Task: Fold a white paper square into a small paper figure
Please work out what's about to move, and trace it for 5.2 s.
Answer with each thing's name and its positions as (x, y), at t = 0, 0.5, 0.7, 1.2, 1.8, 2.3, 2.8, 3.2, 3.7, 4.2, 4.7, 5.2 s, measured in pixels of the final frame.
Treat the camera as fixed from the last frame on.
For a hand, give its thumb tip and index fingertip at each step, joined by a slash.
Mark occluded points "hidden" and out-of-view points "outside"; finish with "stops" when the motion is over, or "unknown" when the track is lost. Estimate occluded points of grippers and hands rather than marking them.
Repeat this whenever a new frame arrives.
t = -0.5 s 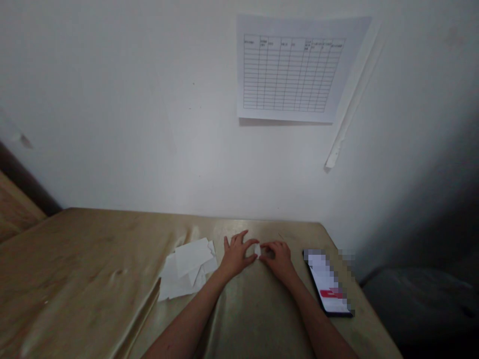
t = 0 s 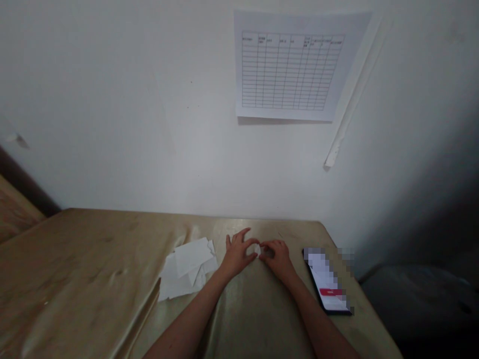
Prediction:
left hand: (254, 257)/(259, 243) (254, 254)/(258, 244) (254, 254)/(258, 243) (254, 253)/(256, 251) stops
right hand: (262, 256)/(260, 247) (262, 256)/(261, 251) (262, 256)/(261, 252) (263, 255)/(261, 250) (264, 254)/(259, 254) (264, 256)/(258, 257) (263, 256)/(256, 255) (262, 256)/(258, 256) (259, 256)/(261, 256) stops

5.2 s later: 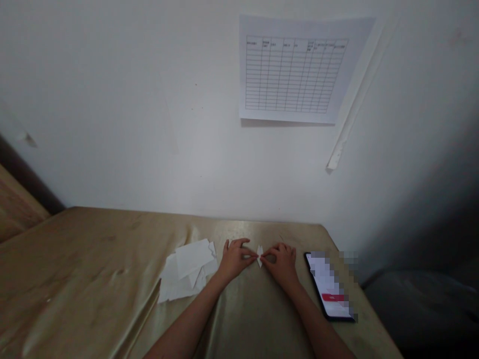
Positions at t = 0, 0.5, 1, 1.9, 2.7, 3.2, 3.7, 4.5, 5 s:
small folded white paper figure: (260, 255) (259, 254) (266, 248) (260, 249) (261, 254) stops

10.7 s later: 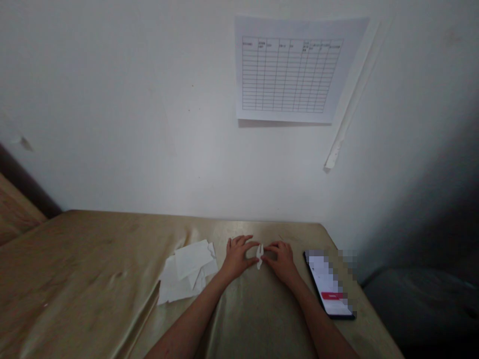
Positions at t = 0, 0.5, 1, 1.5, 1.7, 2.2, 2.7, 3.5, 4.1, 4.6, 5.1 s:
left hand: (258, 260)/(260, 245) (259, 256)/(261, 248) (260, 252)/(262, 247) (261, 254)/(261, 250) (261, 253)/(261, 251) (262, 255)/(262, 255) (261, 255)/(261, 255) (260, 256)/(261, 256) (262, 256)/(262, 257) (260, 255)/(260, 256) (263, 258)/(264, 259)
right hand: (263, 257)/(263, 250) (269, 246)/(270, 248) (264, 249)/(262, 248) stops

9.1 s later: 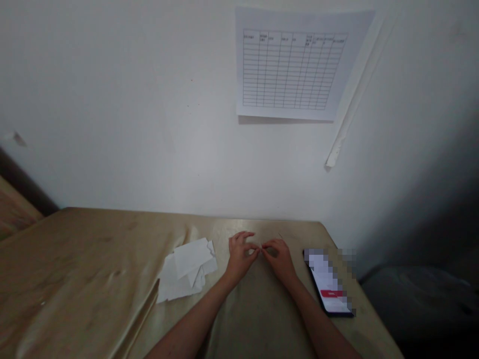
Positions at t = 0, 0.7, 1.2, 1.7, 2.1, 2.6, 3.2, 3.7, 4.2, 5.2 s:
small folded white paper figure: (260, 250) (260, 252) (259, 253) (260, 255) (261, 255) (259, 258) (261, 258) (260, 258) (261, 262) (262, 257)

